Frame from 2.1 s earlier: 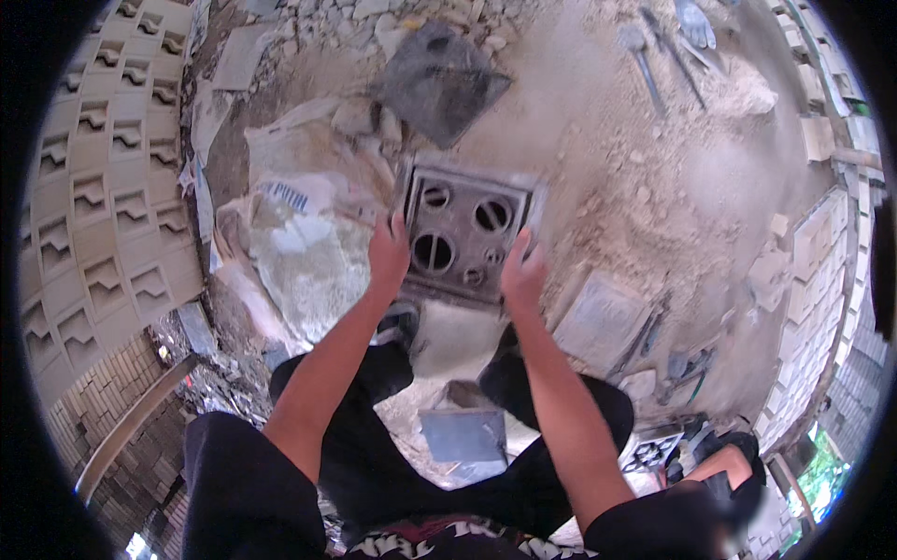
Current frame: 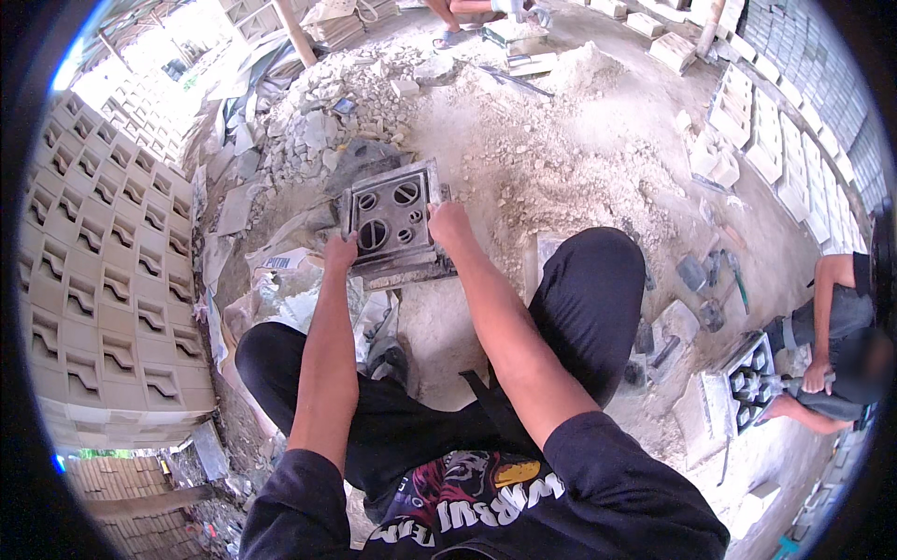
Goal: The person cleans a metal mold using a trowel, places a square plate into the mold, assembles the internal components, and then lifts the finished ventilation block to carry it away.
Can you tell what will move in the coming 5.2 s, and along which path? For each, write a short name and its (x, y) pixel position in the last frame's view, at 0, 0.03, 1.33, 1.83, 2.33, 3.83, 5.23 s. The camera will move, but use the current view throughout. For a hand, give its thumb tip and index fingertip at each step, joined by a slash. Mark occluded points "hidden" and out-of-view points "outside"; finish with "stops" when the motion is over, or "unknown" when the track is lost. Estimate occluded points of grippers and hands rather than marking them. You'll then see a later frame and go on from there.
square metal block mold: (392, 221) (393, 221) (430, 210) (413, 226) (399, 225) stops
left hand: (357, 232)/(343, 242) (357, 232)/(342, 242) (368, 219)/(387, 234) (357, 240)/(373, 261) (379, 224)/(353, 216) unknown
right hand: (428, 204)/(440, 216) (427, 204)/(440, 216) (489, 207)/(495, 206) (481, 232)/(486, 236) (430, 192)/(444, 183) (467, 271)/(472, 263) (461, 281)/(474, 276)

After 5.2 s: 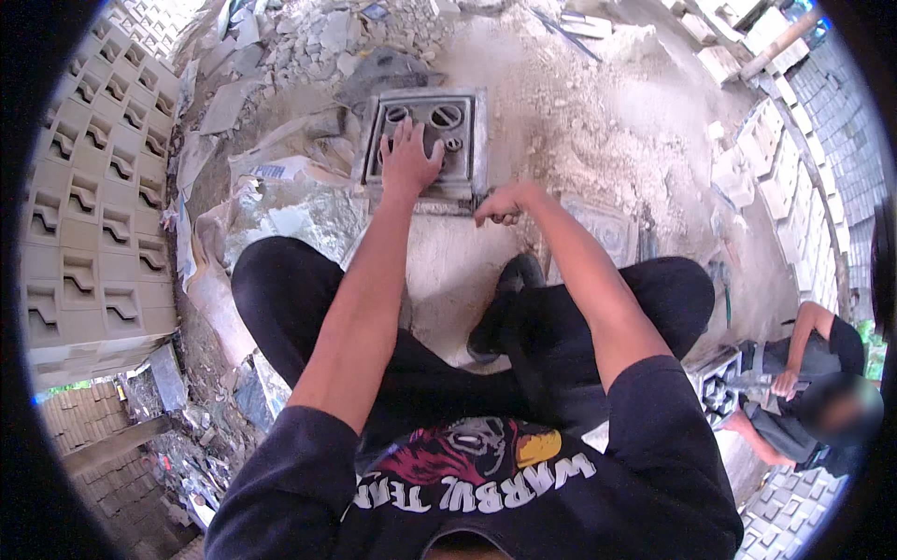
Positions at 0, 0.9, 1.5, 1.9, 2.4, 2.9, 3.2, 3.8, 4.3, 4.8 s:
left hand: (440, 146)/(418, 124) (440, 142)/(418, 120) (439, 143)/(418, 121) (445, 140)/(423, 119) (443, 142)/(422, 120) (398, 125)/(370, 117) (358, 100)/(356, 118) (341, 92)/(358, 110) (340, 107)/(360, 111) (374, 98)/(378, 114)
right hand: (481, 221)/(492, 218) (488, 215)/(493, 206) (492, 216)/(500, 204) (491, 219)/(504, 207) (491, 223)/(499, 198) (503, 107)/(516, 115) (459, 110)/(498, 116) (466, 109)/(509, 115) stops

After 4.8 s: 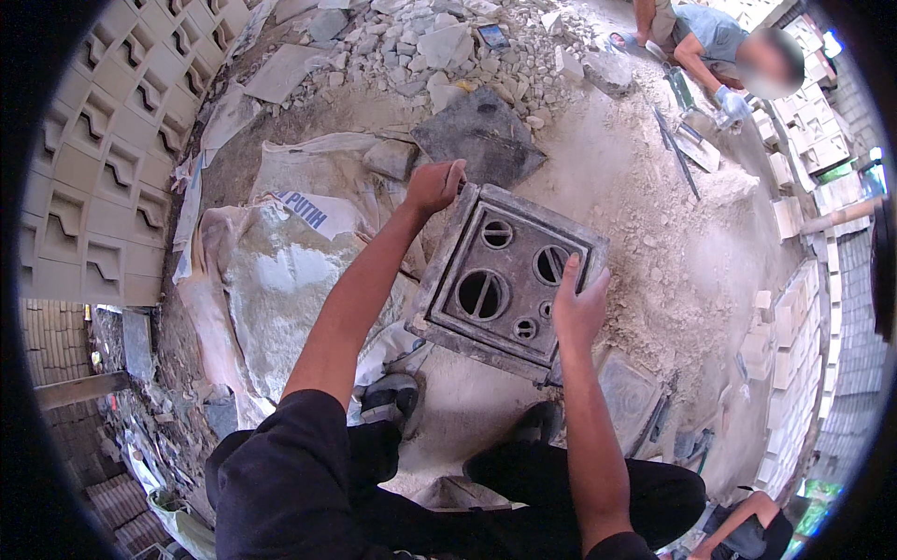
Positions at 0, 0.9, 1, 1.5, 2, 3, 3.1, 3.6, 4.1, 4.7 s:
flat metal paddle tool with handle: (669, 424) (669, 424) (669, 424) (669, 424) (669, 424) (669, 424) (669, 424) (669, 424) (676, 427) (738, 408)
left hand: (461, 166)/(455, 182) (469, 183)/(453, 195) (460, 159)/(443, 170) (475, 192)/(454, 162) (554, 244)/(541, 210) (634, 401)/(637, 388) (630, 396)/(633, 383) (617, 390)/(621, 376) (664, 408)/(658, 387) (727, 390)/(688, 374)
right hand: (573, 260)/(608, 271) (568, 260)/(607, 271) (566, 257)/(603, 269) (577, 252)/(594, 256) (626, 259)/(633, 263) (628, 404)/(629, 409) (633, 410)/(635, 410) (625, 414)/(628, 413) (707, 400)/(697, 402) (708, 313)/(754, 298)

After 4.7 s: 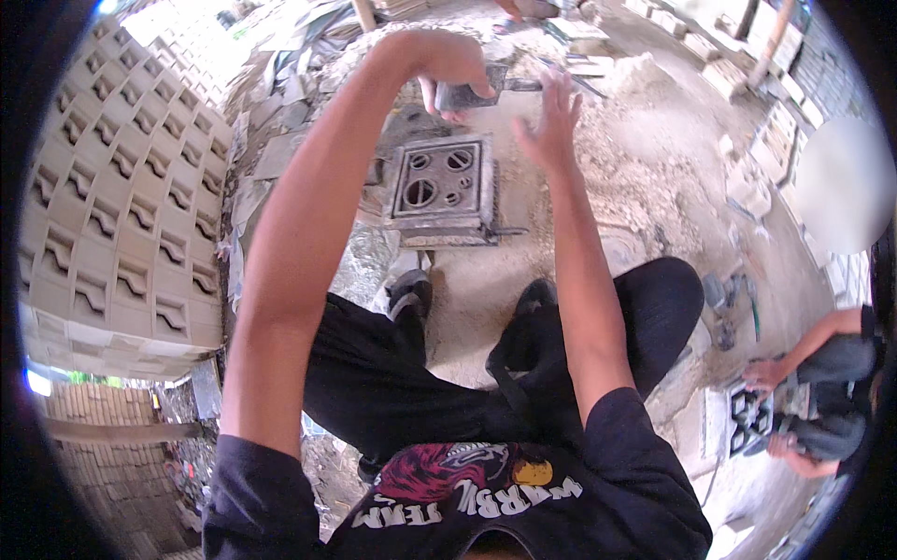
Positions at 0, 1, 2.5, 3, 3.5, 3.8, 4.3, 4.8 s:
flat metal paddle tool with handle: (488, 88) (440, 87) (424, 84) (403, 96) (437, 95) (443, 102) (488, 76) (570, 196)
left hand: (496, 95)/(469, 107) (412, 179)/(395, 184) (393, 180)/(401, 196) (392, 182)/(399, 196) (412, 179)/(404, 194) (414, 184)/(404, 200) (415, 172)/(394, 165) (546, 193)/(546, 188)
right hand: (531, 103)/(545, 72) (414, 107)/(420, 128) (405, 112)/(411, 128) (390, 125)/(396, 140) (427, 130)/(434, 146) (431, 136)/(437, 152) (467, 96)/(474, 119) (567, 214)/(581, 225)

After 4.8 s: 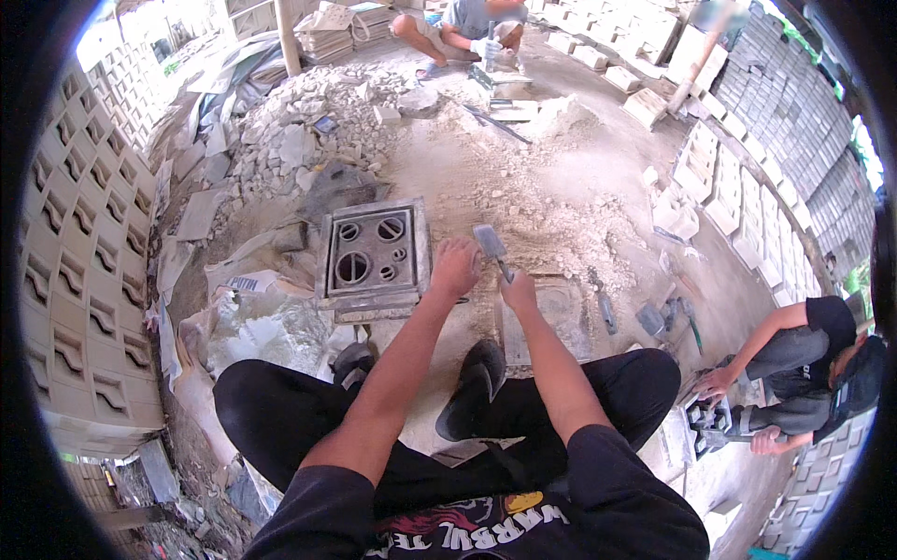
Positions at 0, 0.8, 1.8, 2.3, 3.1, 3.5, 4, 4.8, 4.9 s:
flat metal paddle tool with handle: (498, 255) (513, 286) stops
left hand: (476, 259)/(476, 253) (364, 219)/(360, 216) (325, 250)/(336, 253) (339, 263)/(330, 261) (347, 266)/(332, 264) (342, 261)/(328, 262) (345, 265)/(330, 263) (344, 259)/(338, 259) (345, 262)/(338, 262)
right hand: (496, 273)/(510, 282) (428, 202)/(428, 210) (357, 267)/(356, 276) (359, 278)/(375, 286) (356, 276)/(371, 279) (362, 263)/(369, 273) (342, 267)/(362, 276) (343, 265)/(352, 278) (342, 263)/(353, 280)

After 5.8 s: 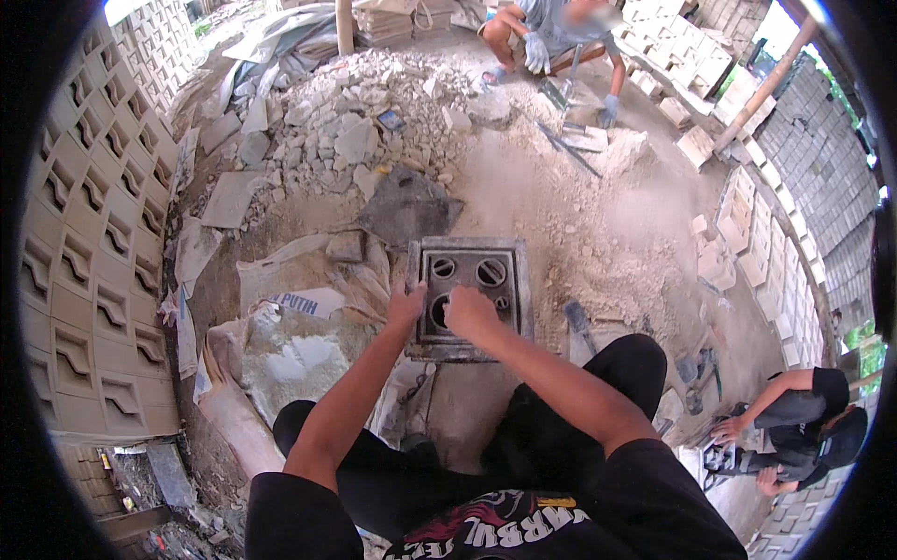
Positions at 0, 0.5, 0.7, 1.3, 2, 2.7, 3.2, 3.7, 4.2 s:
left hand: (423, 285)/(410, 284) (428, 276)/(411, 277) (427, 276)/(410, 276) (429, 280)/(411, 273) (432, 281)/(418, 275) (432, 284)/(414, 279) (466, 334)/(426, 277) (470, 331)/(428, 276) unknown

